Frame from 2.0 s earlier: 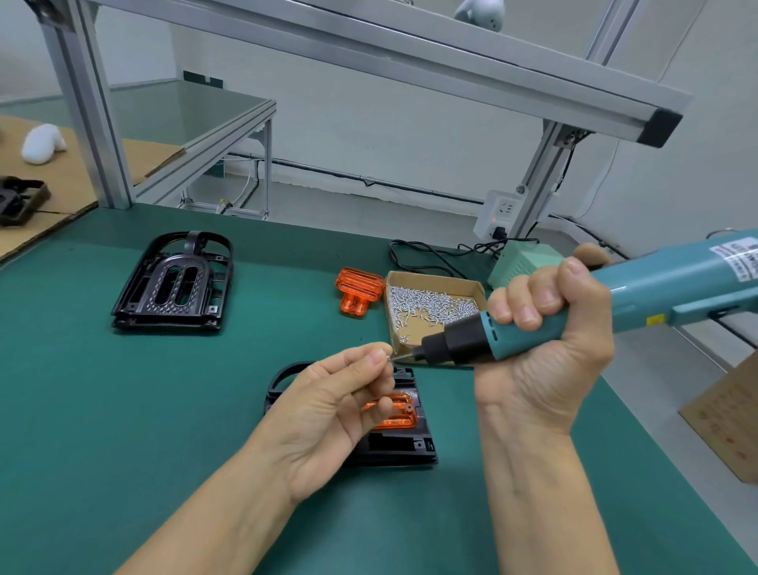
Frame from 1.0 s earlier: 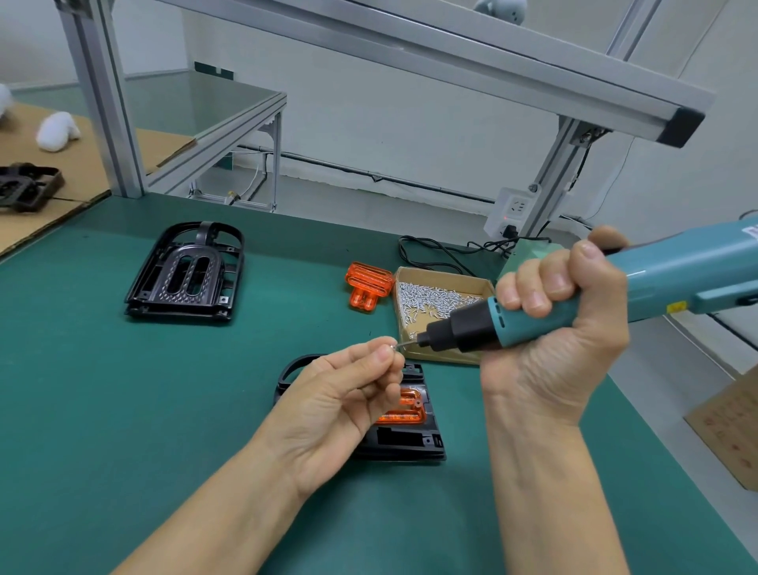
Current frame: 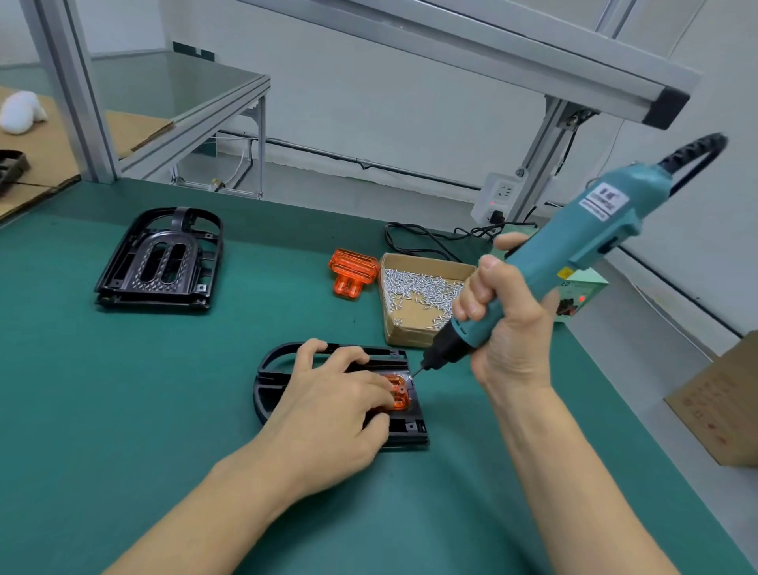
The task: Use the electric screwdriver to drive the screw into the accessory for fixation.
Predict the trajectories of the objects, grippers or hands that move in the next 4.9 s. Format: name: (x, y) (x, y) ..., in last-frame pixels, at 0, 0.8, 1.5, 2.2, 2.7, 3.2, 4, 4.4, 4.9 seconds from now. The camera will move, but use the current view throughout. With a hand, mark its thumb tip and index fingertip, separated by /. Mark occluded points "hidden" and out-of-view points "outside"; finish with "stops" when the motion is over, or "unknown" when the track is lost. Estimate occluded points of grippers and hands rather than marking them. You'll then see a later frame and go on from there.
teal electric screwdriver: (551, 261) (459, 246) (491, 258) (602, 234) (646, 308) (648, 311) (643, 311) (621, 301) (593, 298)
left hand: (391, 404)/(405, 394) (393, 410)/(405, 392) (392, 408)/(401, 400) (396, 412)/(406, 402) (419, 296)/(426, 299) (435, 318)/(437, 321) (433, 293)/(437, 305) (405, 364)/(406, 345) (396, 354)/(403, 342)
right hand: (478, 263)/(495, 247) (398, 273)/(404, 247) (422, 285)/(442, 287) (528, 245)/(535, 199) (572, 281)/(599, 271) (571, 284)/(596, 276) (564, 284)/(593, 275) (564, 274)/(587, 264) (553, 267)/(574, 251)

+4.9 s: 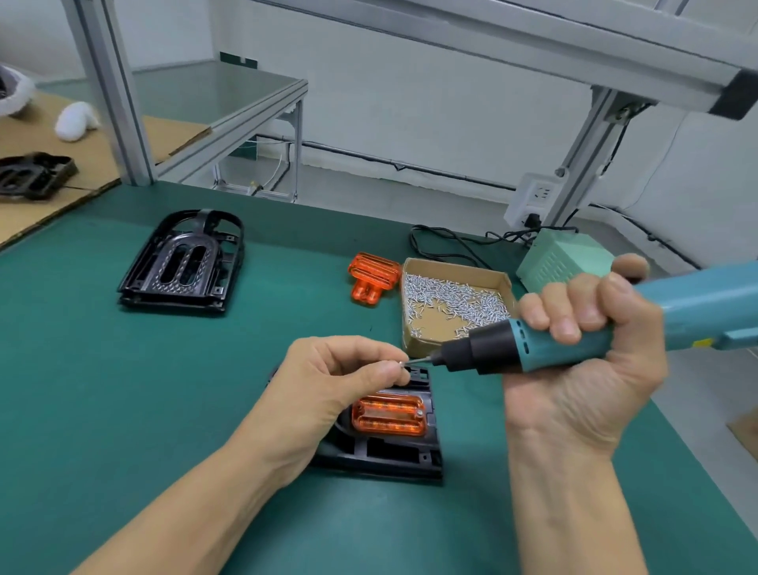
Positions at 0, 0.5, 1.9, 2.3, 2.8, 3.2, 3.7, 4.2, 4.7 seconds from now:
teal electric screwdriver: (640, 322) (656, 336) (390, 287) (378, 300) (385, 303) (370, 295) (325, 263) (305, 276) (315, 275)
small silver screw: (403, 364) (410, 368) (349, 400) (347, 403) (349, 406) (348, 406) (340, 409) stops
left hand: (402, 374)/(413, 360) (410, 377)/(418, 364) (338, 365)/(347, 342) stops
right hand: (591, 282)/(617, 264) (585, 290)/(615, 265) (409, 277)/(423, 254) (414, 284)/(427, 261) (414, 286)/(427, 263) (399, 286)/(405, 259) (350, 280)/(347, 253) (353, 290)/(369, 258) (348, 299)/(364, 265)

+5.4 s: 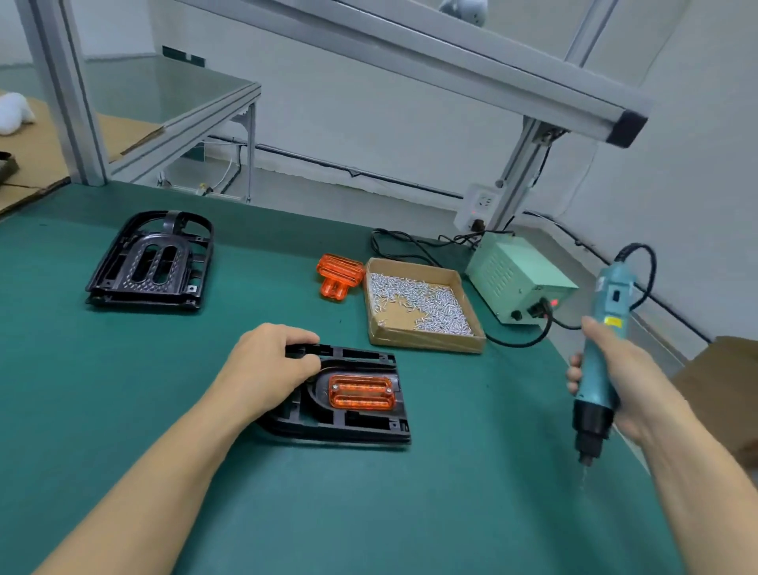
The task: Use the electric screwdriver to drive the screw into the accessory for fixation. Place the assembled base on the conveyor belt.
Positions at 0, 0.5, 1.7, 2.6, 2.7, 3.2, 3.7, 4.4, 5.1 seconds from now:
teal electric screwdriver: (604, 353) (560, 406) (551, 405) stops
black base with orange insert: (338, 395) (338, 395) (338, 395) (330, 395) (326, 394) (165, 325) outside outside outside
left hand: (311, 355)/(322, 335) (312, 355)/(324, 338) (287, 375)/(277, 309) (296, 432)/(271, 327) (291, 430)/(270, 325) (112, 323)/(53, 269) outside outside outside
right hand: (579, 319)/(584, 337) (528, 379)/(560, 392) (515, 376)/(544, 335) (356, 458)/(347, 338) (349, 452)/(340, 333) (147, 393)/(204, 254) outside outside outside

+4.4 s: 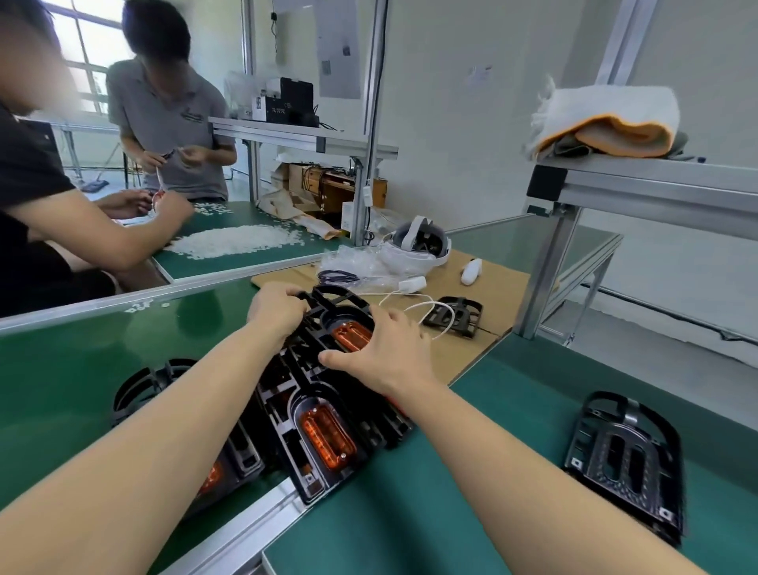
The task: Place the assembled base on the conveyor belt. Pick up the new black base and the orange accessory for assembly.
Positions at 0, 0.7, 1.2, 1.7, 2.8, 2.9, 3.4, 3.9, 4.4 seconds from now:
black base with orange insert: (338, 330) (329, 356) (338, 400) (356, 430) (366, 447) (366, 447) (366, 447) (366, 447) hidden
black plastic base: (628, 462) (628, 462) (628, 462) (628, 462) (628, 462) (628, 462) (672, 449) outside outside
left hand: (303, 304)/(307, 292) (287, 306)/(291, 303) (315, 323)/(325, 317) (350, 363)/(360, 342) (576, 416)/(552, 386) (578, 421)/(548, 394) (634, 425)/(604, 380) outside outside
right hand: (319, 352)/(370, 305) (320, 397)/(358, 327) (355, 446)/(373, 363) (400, 486)/(388, 403) (644, 476)/(692, 456) (647, 478)/(694, 461) (692, 481)/(724, 435) outside outside

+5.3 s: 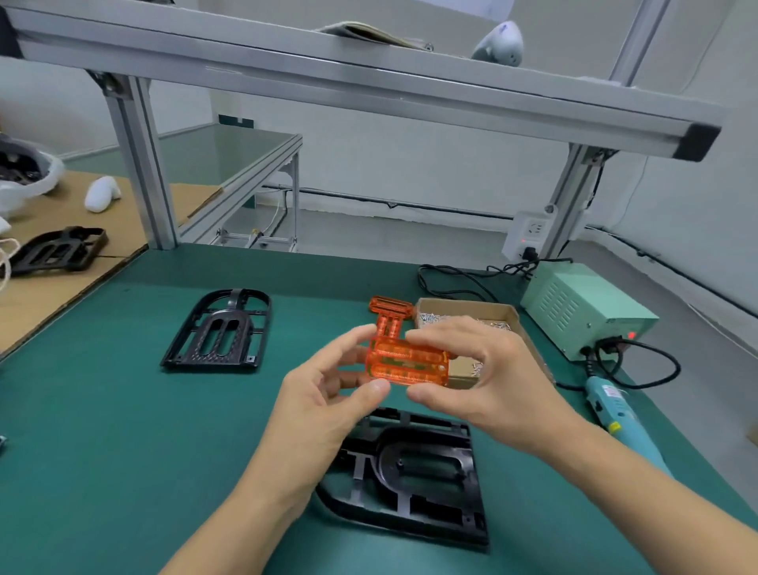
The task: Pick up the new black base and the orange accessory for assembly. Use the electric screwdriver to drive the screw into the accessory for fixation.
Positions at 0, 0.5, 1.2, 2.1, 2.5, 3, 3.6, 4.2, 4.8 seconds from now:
teal electric screwdriver: (628, 429) (628, 429) (628, 429) (628, 429) (628, 429) (628, 429) (698, 466) outside outside
black plastic base: (405, 477) (405, 477) (404, 480) (403, 480) (403, 474) (419, 491) stops
orange plastic accessory: (407, 362) (436, 397) (434, 471) (436, 487) (436, 483) (450, 481) stops
left hand: (392, 388)/(389, 330) (418, 425)/(405, 365) (354, 419)/(378, 400) (322, 422)/(358, 403) (322, 421)/(357, 404) (383, 433)/(404, 427) (465, 404)/(470, 407) (476, 354)/(473, 360) (466, 347)/(476, 354)
right hand: (409, 393)/(403, 340) (436, 429)/(428, 376) (427, 487)/(418, 428) (437, 489)/(431, 437) (436, 479)/(434, 433) (514, 435)/(512, 400) (629, 464)/(635, 450) (696, 358)/(682, 338) (668, 373)/(676, 350)

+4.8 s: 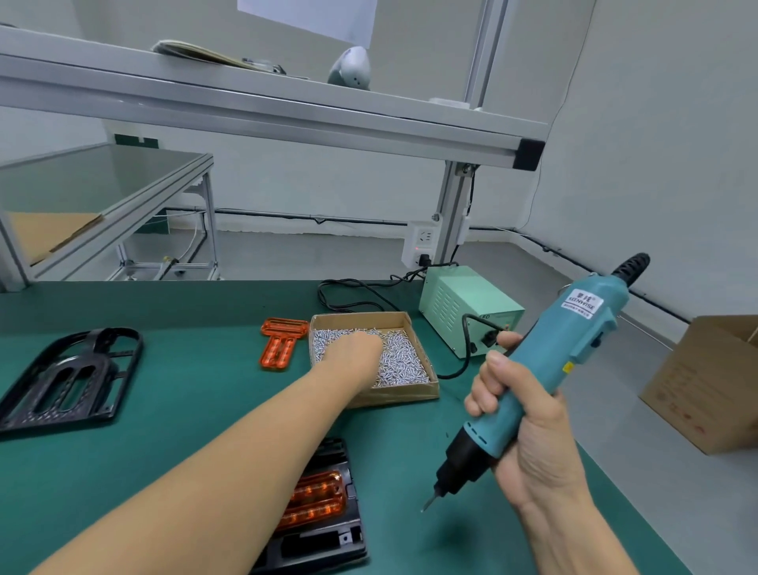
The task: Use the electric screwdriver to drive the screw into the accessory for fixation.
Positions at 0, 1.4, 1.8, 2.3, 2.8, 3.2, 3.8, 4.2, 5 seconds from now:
teal electric screwdriver: (535, 373) (432, 380) (430, 393) (403, 417) (411, 385) (365, 376) (302, 381) (292, 398) (482, 312)
small silver screw: hidden (309, 456) (311, 470) (319, 475) (326, 471) (323, 491) (307, 499) (303, 504) hidden
left hand: (356, 359)/(366, 365) (316, 484)/(312, 453) (318, 493)/(307, 457) (324, 488)/(312, 468) (295, 466)/(299, 427) outside/(348, 499) (326, 552)/(351, 494) (325, 554)/(350, 498) (352, 404)/(353, 401)
right hand: (484, 363)/(497, 340) (469, 297)/(486, 296) (472, 304)/(488, 300) (450, 328)/(465, 314) (431, 326)/(447, 316) (364, 354)/(376, 339) (317, 369)/(327, 348) (325, 383)/(342, 369) (481, 288)/(495, 270)

